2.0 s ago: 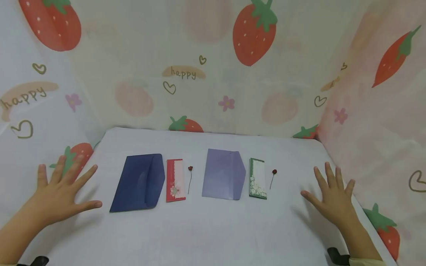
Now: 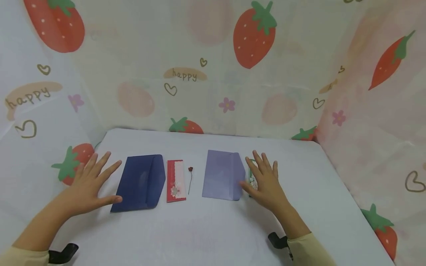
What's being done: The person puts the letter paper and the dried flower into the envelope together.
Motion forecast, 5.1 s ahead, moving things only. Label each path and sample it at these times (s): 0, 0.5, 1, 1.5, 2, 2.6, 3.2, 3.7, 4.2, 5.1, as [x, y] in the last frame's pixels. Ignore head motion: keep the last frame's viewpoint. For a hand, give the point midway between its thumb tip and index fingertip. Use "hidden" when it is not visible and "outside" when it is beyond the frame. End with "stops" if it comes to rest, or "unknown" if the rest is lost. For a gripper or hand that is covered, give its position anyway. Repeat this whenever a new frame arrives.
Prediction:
left hand: [126, 177] [131, 179] [135, 180] [138, 182] [140, 183] [142, 184] [145, 187] [147, 188] [149, 188] [144, 183]
right hand: [238, 168] [218, 170] [198, 173] [180, 175] [166, 176] [161, 177] [159, 180] stops

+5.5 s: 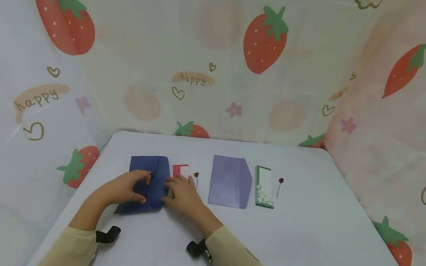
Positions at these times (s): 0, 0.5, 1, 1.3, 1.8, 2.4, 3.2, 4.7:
dark blue envelope: [144, 185] [144, 184] [145, 184] [144, 184] [144, 184] [145, 184] [149, 183] [153, 185]
red floral letter paper: [180, 183] [180, 183] [180, 183] [181, 186] [181, 186] [182, 185] [182, 178] [170, 178]
right hand: [165, 187] [181, 182] [186, 184] [185, 191] [185, 193] [185, 188] [188, 180] [176, 179]

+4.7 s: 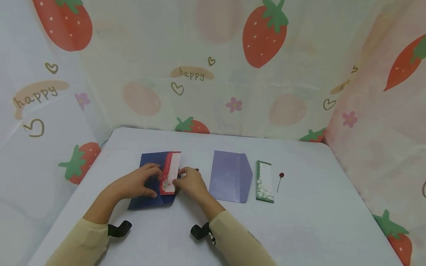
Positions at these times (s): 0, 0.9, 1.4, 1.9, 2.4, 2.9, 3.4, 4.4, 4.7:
red floral letter paper: [170, 173] [165, 176] [163, 176] [160, 178] [159, 180] hidden hidden hidden hidden
right hand: [176, 174] [170, 172] [166, 172] [162, 173] [163, 174] [174, 176] [192, 172] [196, 176] [195, 177]

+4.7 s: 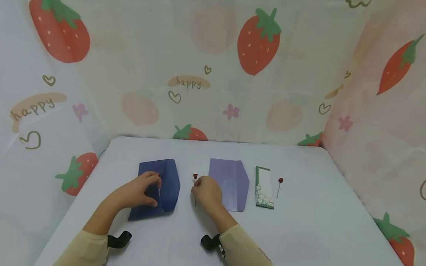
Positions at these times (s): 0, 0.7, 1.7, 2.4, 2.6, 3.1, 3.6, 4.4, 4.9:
dried red flower: [195, 187] [182, 176] [170, 179] [165, 180] hidden hidden hidden hidden hidden
right hand: [194, 184] [180, 177] [167, 179] [163, 181] [162, 181] [163, 183] [163, 183] [162, 183] [168, 183]

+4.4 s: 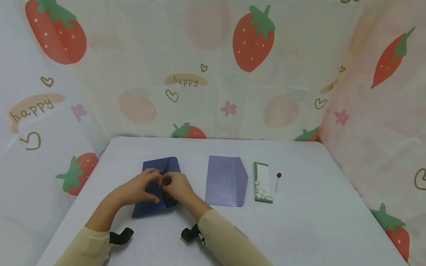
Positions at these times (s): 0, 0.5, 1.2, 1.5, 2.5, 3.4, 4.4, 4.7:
left hand: [162, 189] [163, 190] [166, 190] [168, 187] [200, 182] [221, 184] [227, 185] [229, 185]
right hand: [162, 181] [168, 181] [182, 181] [193, 180] [225, 180] [238, 182] [239, 186] [239, 187]

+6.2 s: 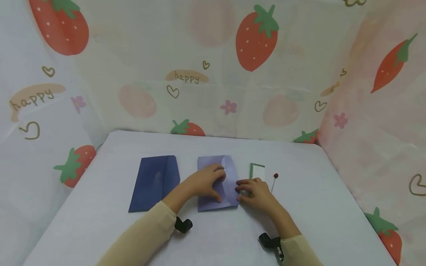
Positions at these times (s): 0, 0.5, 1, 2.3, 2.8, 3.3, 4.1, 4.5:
green floral letter paper: [258, 180] [258, 180] [256, 183] [255, 183] [254, 182] [248, 176] [237, 181] [233, 181]
right hand: [233, 189] [248, 177] [256, 181] [255, 184] [257, 180] [250, 176] [240, 178] [236, 178]

